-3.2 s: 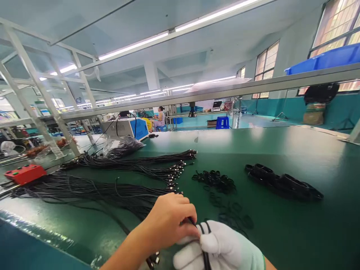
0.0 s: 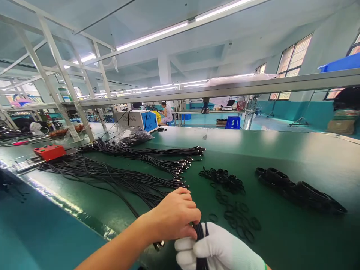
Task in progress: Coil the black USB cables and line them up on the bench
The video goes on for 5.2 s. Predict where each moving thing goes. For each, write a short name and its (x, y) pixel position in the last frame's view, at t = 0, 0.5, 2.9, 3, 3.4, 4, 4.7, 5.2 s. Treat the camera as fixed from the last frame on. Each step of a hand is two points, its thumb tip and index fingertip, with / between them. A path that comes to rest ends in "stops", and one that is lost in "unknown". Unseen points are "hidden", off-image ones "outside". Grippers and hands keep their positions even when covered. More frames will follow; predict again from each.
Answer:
black USB cable: (201, 244) (205, 246) (212, 259) (213, 262) (210, 262) (206, 233) (213, 227) (212, 231)
left hand: (200, 235)/(193, 222) (196, 227)/(192, 234) (198, 243)/(211, 227) (205, 248)/(217, 239) (201, 246)/(216, 247) (197, 220)/(212, 229) (199, 213)/(204, 211) (202, 219)/(202, 211)

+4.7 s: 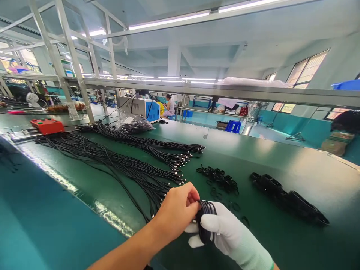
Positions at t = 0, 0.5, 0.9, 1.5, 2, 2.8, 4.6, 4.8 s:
black USB cable: (206, 220) (204, 223) (196, 229) (200, 220) (194, 230) (202, 219) (221, 199) (215, 203)
left hand: (194, 205)/(198, 204) (195, 211)/(196, 204) (190, 215)/(200, 214) (190, 228)/(194, 215) (181, 216)/(193, 215) (192, 235)/(195, 236) (204, 196)/(199, 201) (204, 202)/(196, 207)
right hand: (201, 218)/(186, 210) (197, 218)/(186, 217) (190, 227)/(180, 228) (194, 214)/(186, 209) (186, 235)/(179, 226) (197, 211)/(191, 207) (209, 194)/(209, 186) (206, 197)/(203, 192)

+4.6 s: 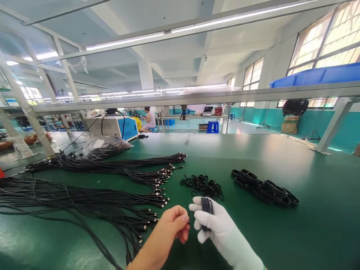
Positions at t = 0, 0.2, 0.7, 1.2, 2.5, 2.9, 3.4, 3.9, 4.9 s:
black USB cable: (207, 212) (202, 219) (196, 222) (190, 227) (196, 232) (191, 239) (191, 231) (183, 229) (240, 186)
right hand: (193, 211)/(195, 199) (192, 215)/(190, 209) unknown

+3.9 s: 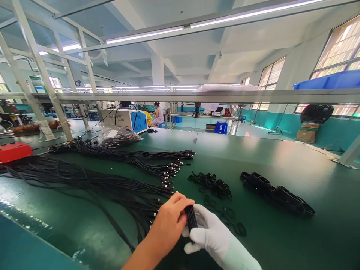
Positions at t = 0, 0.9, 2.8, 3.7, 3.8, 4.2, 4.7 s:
black USB cable: (191, 221) (251, 188) hidden (343, 227) stops
black USB cable: hidden hidden (186, 223) (220, 214) (224, 214) (195, 254) (208, 223)
left hand: (182, 213)/(197, 204) (163, 207)/(163, 201) (165, 203)/(171, 208) (172, 235)/(174, 240) unknown
right hand: (190, 235)/(183, 209) (236, 188)/(230, 186) (192, 241)/(177, 252) (229, 187)/(228, 194) (222, 186)/(223, 195) (193, 248)/(172, 251) (211, 200)/(207, 206)

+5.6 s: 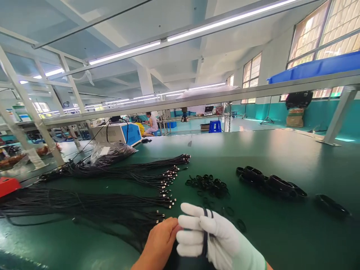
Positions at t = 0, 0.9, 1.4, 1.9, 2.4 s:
black USB cable: (206, 232) (202, 236) (199, 256) (196, 252) (204, 225)
right hand: (200, 223)/(197, 220) (202, 222)/(194, 219) (189, 250)/(181, 249) (196, 243)/(185, 236) (197, 211)/(189, 205)

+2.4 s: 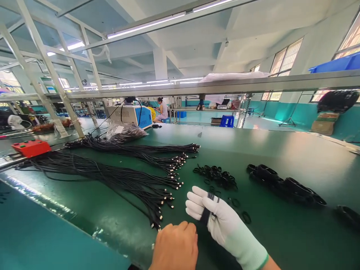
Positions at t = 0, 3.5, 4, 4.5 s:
black USB cable: (208, 209) (208, 219) (194, 229) (197, 234)
right hand: (204, 196)/(196, 189) (205, 210)/(200, 211) (202, 247)/(188, 239) (190, 230)/(178, 222)

